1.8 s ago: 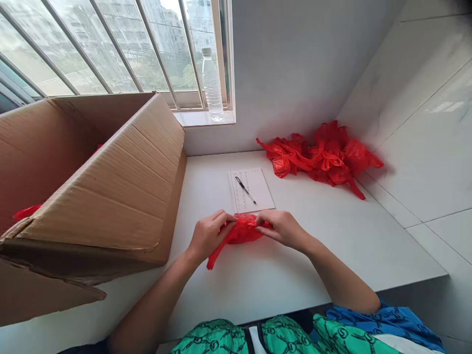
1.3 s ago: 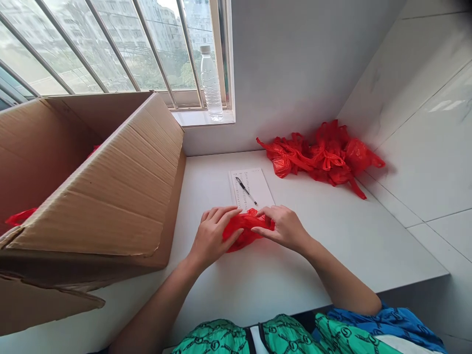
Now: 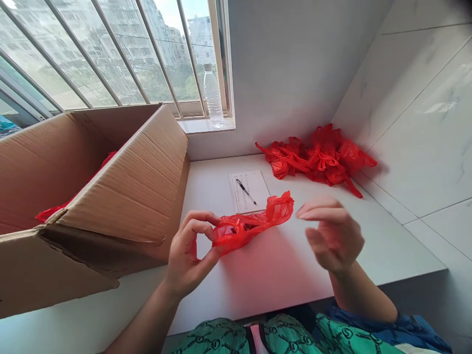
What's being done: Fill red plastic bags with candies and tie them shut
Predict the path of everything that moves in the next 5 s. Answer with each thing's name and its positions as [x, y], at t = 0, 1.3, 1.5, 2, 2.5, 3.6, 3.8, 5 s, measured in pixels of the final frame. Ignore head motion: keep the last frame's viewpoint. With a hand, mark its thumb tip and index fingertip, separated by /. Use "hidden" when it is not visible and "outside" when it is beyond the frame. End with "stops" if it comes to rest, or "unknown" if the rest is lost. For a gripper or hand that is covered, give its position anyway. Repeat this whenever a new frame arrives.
red plastic bag of candies: [243, 227] [246, 240] [246, 240] [248, 241] [249, 240] [247, 229] stops
white and red snack packet: hidden [242, 231] [242, 231] [245, 233] [247, 230] [246, 224] [247, 223] [247, 207]
left hand: [220, 241]/[213, 243] [238, 249]/[236, 224] [236, 234]/[238, 228] [226, 244]/[235, 238] [239, 230]/[236, 229] [233, 219]/[230, 233] [232, 218]/[230, 233] [229, 221]/[228, 234]
right hand: [304, 227]/[300, 219] [256, 243]/[249, 227] [251, 238]/[256, 244] [259, 238]/[255, 224] [252, 228]/[251, 217] [251, 208]/[256, 221] [252, 209]/[257, 220] [255, 211]/[253, 211]

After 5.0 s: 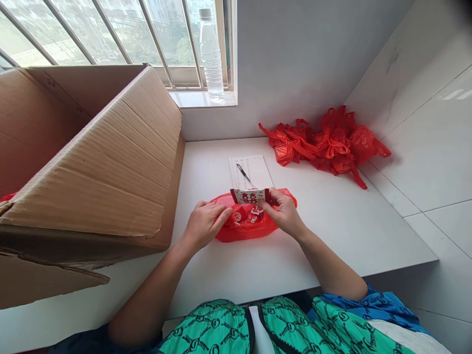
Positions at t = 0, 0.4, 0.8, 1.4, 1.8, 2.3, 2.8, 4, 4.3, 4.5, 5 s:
white and red snack packet: [250, 197] [244, 212] stops
red candy with round white label: hidden hidden hidden [261, 193] [253, 199] [244, 217] [244, 216] [238, 218] stops
red candy with rectangular white label: hidden hidden hidden hidden hidden hidden hidden [234, 228] [235, 230] [241, 218] [247, 225]
left hand: [230, 210]/[227, 223] [226, 218]/[226, 221] [230, 224]/[228, 220] [226, 219]/[224, 214] [235, 215]/[233, 213] [239, 221]/[236, 227] [240, 220]/[236, 227] [235, 230]/[228, 228] [232, 234]/[232, 224] [223, 231]/[231, 219] [233, 217]/[233, 218]
right hand: [259, 201]/[256, 201] [266, 196]/[259, 196] [264, 212]/[255, 205] [267, 195]/[264, 194] [259, 200]/[261, 206] [249, 212]/[248, 219] [248, 212]/[250, 220] [245, 223]/[246, 216] [239, 237]/[243, 227] [248, 222]/[248, 218] [254, 225]/[252, 223]

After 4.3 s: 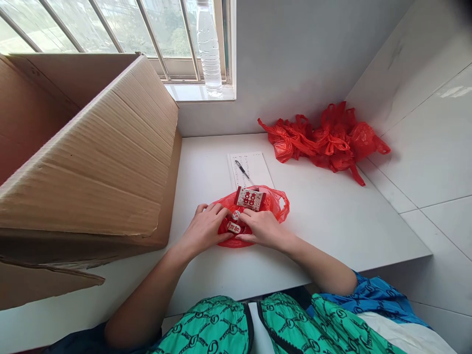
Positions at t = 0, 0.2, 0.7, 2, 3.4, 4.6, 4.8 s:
red candy with rectangular white label: [234, 227] [240, 215] [246, 223] [243, 226] hidden hidden hidden
left hand: [231, 231]/[230, 222] [222, 228]/[230, 216] [232, 214]/[231, 215] [239, 220]/[237, 211] [188, 177]/[193, 171] [245, 170]/[245, 190] [256, 187]/[255, 201]
right hand: [238, 234]/[242, 224] [247, 219]/[247, 215] [253, 222]/[251, 221] [245, 215]/[245, 219] [325, 150]/[306, 161] [240, 190]/[234, 159] [254, 161]/[237, 165]

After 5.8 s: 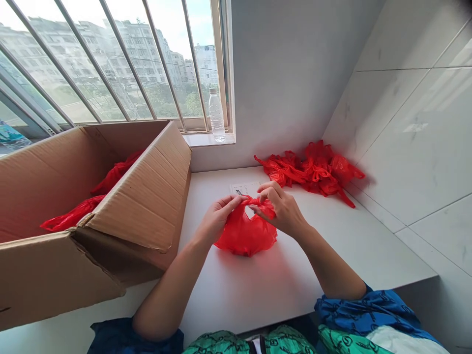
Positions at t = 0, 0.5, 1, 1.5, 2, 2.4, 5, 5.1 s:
red plastic bag of candies: [246, 232] [246, 239] [250, 247] [246, 248] [245, 250] [245, 264] [18, 231] [21, 233]
left hand: [241, 198]/[249, 201] [209, 210]/[207, 209] [249, 238]/[250, 220] [247, 250]/[248, 228] [248, 252]/[247, 230] [246, 262]/[247, 245] [65, 236]/[59, 233] [69, 237]/[64, 238]
right hand: [255, 205]/[261, 204] [285, 244]/[291, 250] [246, 256]/[243, 219] [247, 263]/[244, 229] [247, 265]/[244, 231] [250, 262]/[242, 244] unknown

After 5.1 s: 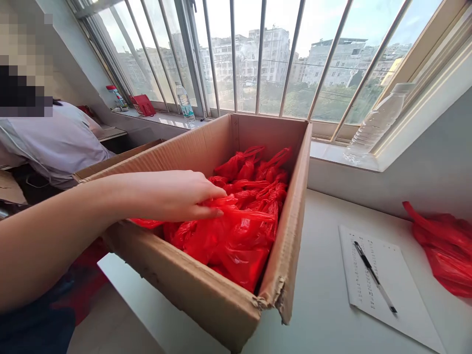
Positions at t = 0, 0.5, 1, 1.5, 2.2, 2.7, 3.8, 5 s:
red plastic bag of candies: [227, 239] [285, 253] stops
knotted red plastic bag: [447, 256] [447, 256] [461, 235] [467, 245] [354, 302] [337, 296] [333, 296] [351, 331]

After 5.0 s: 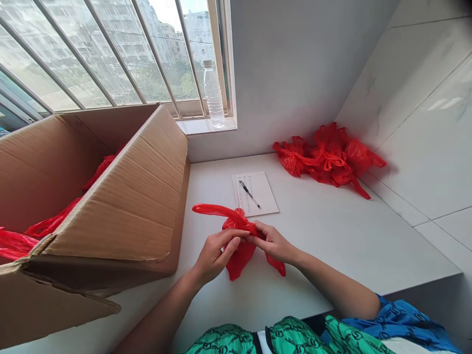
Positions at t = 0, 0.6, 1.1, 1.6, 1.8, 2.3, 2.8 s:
knotted red plastic bag: [242, 246] [251, 241] [250, 239] [251, 241] [249, 240] [253, 246] [259, 263]
left hand: [238, 239]/[248, 239] [233, 229]/[235, 226] [248, 243]/[249, 222] [247, 242]/[248, 223] [229, 224]/[231, 218] [232, 233]/[229, 215] [253, 270]/[251, 246]
right hand: [249, 238]/[248, 241] [260, 221]/[255, 215] [247, 250]/[245, 219] [248, 250]/[245, 220] [255, 233]/[255, 213] [267, 225]/[257, 222] [274, 247]/[262, 246]

